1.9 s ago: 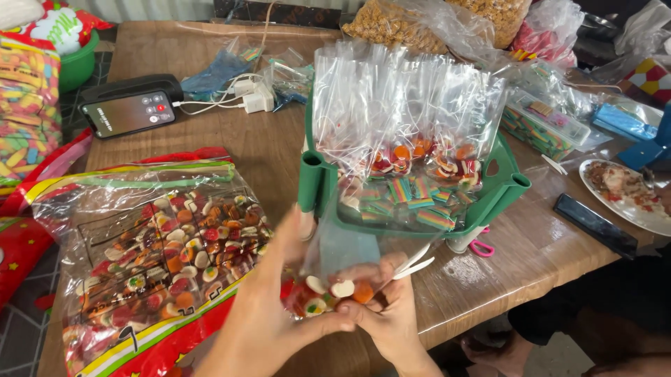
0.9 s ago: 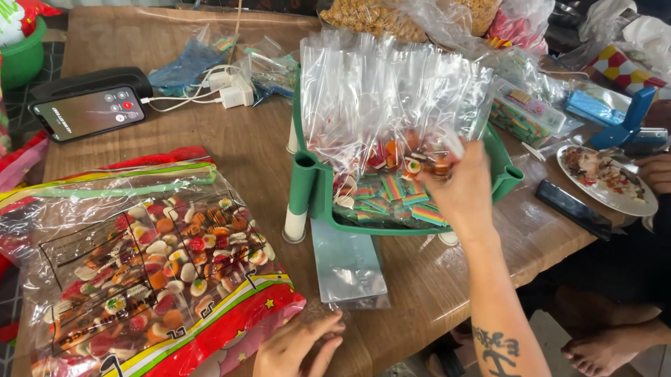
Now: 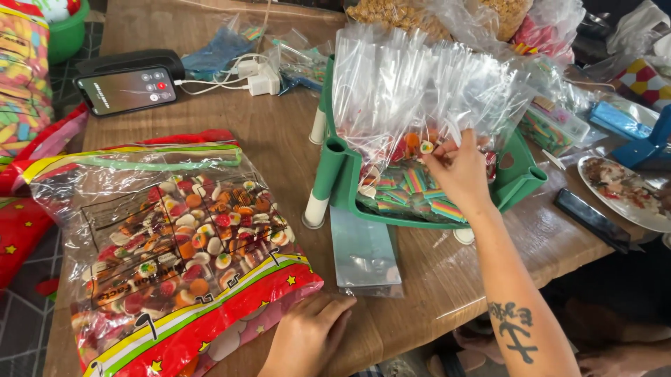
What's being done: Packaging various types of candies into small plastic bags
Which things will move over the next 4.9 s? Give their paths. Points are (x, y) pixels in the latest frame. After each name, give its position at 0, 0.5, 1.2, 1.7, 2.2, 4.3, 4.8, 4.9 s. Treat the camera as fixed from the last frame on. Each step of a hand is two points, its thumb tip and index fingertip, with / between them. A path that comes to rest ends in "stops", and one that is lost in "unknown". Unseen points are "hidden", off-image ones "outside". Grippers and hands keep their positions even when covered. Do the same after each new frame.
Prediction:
white plastic tweezers: (423, 187) (412, 250) (438, 263) (420, 277) (430, 303) hidden hidden hidden
left hand: (344, 312)/(351, 301) (353, 289)/(360, 281) (354, 285)/(365, 284) (373, 259)/(366, 255) (382, 268)/(381, 266) (149, 169)/(142, 162) (100, 203)/(91, 176) (90, 199)/(78, 172)
right hand: (426, 156)/(450, 147) (431, 263)/(421, 270) (424, 273)/(428, 266) (394, 279)/(425, 247) (407, 282)/(423, 266) unknown

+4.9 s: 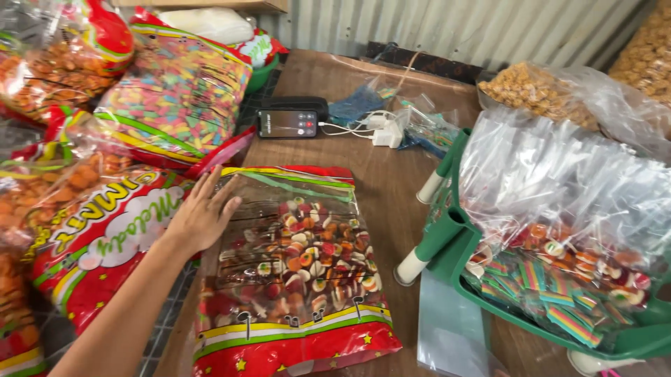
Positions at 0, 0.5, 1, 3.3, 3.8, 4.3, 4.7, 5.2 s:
small clear plastic bag: hidden hidden (468, 346) outside outside (343, 341) (320, 304) (289, 232)
left hand: (239, 200)/(237, 177) (249, 217)/(246, 189) outside/(469, 317) outside unknown

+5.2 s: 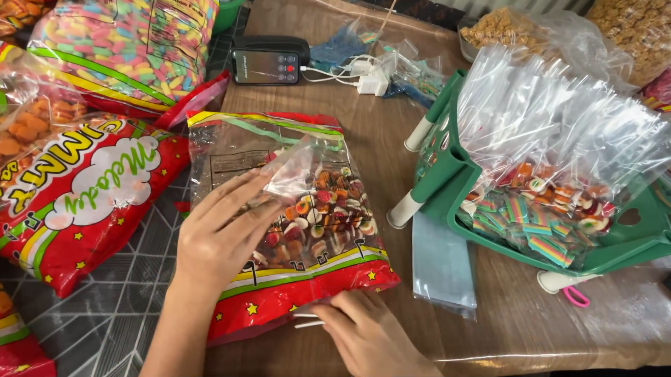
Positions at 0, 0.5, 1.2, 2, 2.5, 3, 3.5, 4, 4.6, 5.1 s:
white plastic tweezers: (309, 319) (341, 274) (395, 199) (354, 315) (358, 303) (362, 290) (419, 177) hidden hidden (408, 183)
small clear plastic bag: (288, 176) (295, 184) (372, 203) (371, 164) (371, 163) (378, 170) (379, 177) (376, 171) (378, 173) (378, 183)
left hand: (278, 209)/(279, 203) (288, 215)/(290, 205) (368, 230)/(360, 230) (366, 181)/(357, 187) (365, 179)/(354, 185) (371, 189)/(367, 193) (380, 196)/(376, 196) (366, 180)/(360, 184) (367, 184)/(362, 187) (374, 198)/(370, 199)
right hand: (328, 324)/(317, 313) (317, 301)/(306, 306) (416, 211)/(405, 193) (371, 308)/(365, 302) (369, 282)/(365, 281) (383, 283)/(377, 285) (429, 188)/(429, 172) (364, 263)/(362, 263) (367, 268)/(360, 273) (412, 193)/(413, 181)

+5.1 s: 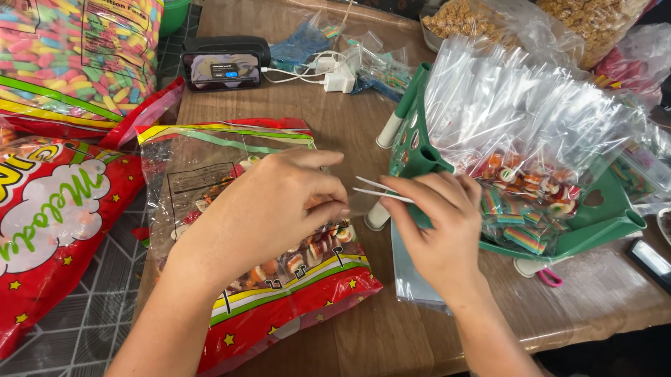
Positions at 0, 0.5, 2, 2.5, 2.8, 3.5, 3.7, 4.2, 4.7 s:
white plastic tweezers: (380, 190) (354, 281) hidden hidden (387, 283) hidden hidden hidden (405, 227)
small clear plastic bag: (348, 194) (356, 192) (352, 199) (345, 196) (345, 197) (320, 198) (319, 197) (323, 195) (353, 192)
left hand: (345, 210)/(341, 211) (344, 201)/(336, 206) (336, 193)/(340, 192) (321, 196)/(332, 190) (321, 199)/(331, 192) (291, 204)/(301, 200) (286, 197)/(294, 191) (295, 199)/(304, 193) (333, 203)/(342, 195)
right hand: (385, 200)/(385, 188) (362, 282)/(361, 278) (377, 271)/(377, 276) (380, 287)/(372, 288) (397, 274)/(391, 273) (391, 298)/(376, 294) (361, 267)/(359, 269) (351, 270)/(355, 287) (419, 227)/(413, 220)

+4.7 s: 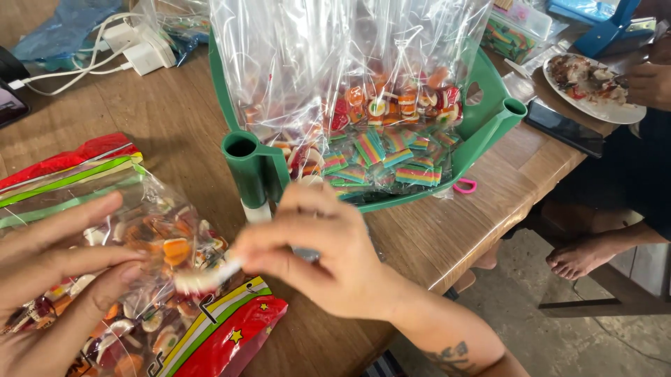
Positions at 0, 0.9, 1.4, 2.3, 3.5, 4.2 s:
white plastic tweezers: (222, 271) hidden hidden (240, 217) (275, 230) (265, 228)
small clear plastic bag: (159, 236) (126, 236) (168, 230) (127, 243) (154, 232) (151, 230)
left hand: (131, 269)/(140, 251) (85, 262)/(96, 241) (150, 255)/(162, 247) (89, 271)/(106, 253) (13, 240)/(27, 228) (6, 233)/(22, 222)
right hand: (243, 260)/(233, 254) (259, 285)/(251, 294) (260, 295)/(261, 303) (242, 223)/(245, 218) (216, 292)/(260, 260) (220, 288)/(255, 262)

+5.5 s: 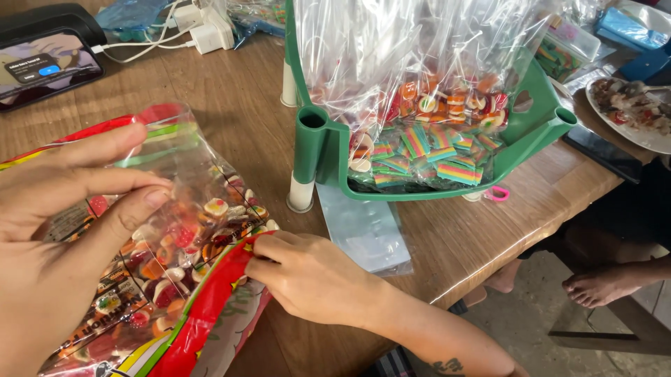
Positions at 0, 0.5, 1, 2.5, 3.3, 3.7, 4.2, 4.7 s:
white plastic tweezers: hidden hidden hidden (259, 301) hidden hidden (277, 228) (270, 343)
small clear plastic bag: (178, 183) (183, 187) (182, 187) (196, 197) (199, 194) (199, 193) (204, 199) (198, 193)
left hand: (157, 189)/(160, 174) (163, 190)/(166, 177) (164, 192)/(168, 179) (182, 194)/(186, 182) (178, 199)/(182, 183) (184, 201)/(188, 185) (195, 204)/(201, 192) (183, 197)/(188, 188)
right hand: (265, 273)/(260, 273) (277, 265)/(279, 274) (262, 266)/(271, 278) (283, 268)/(274, 274) (272, 308)/(276, 310) (266, 278)/(275, 287) (300, 212)/(282, 212) (283, 326)/(282, 328)

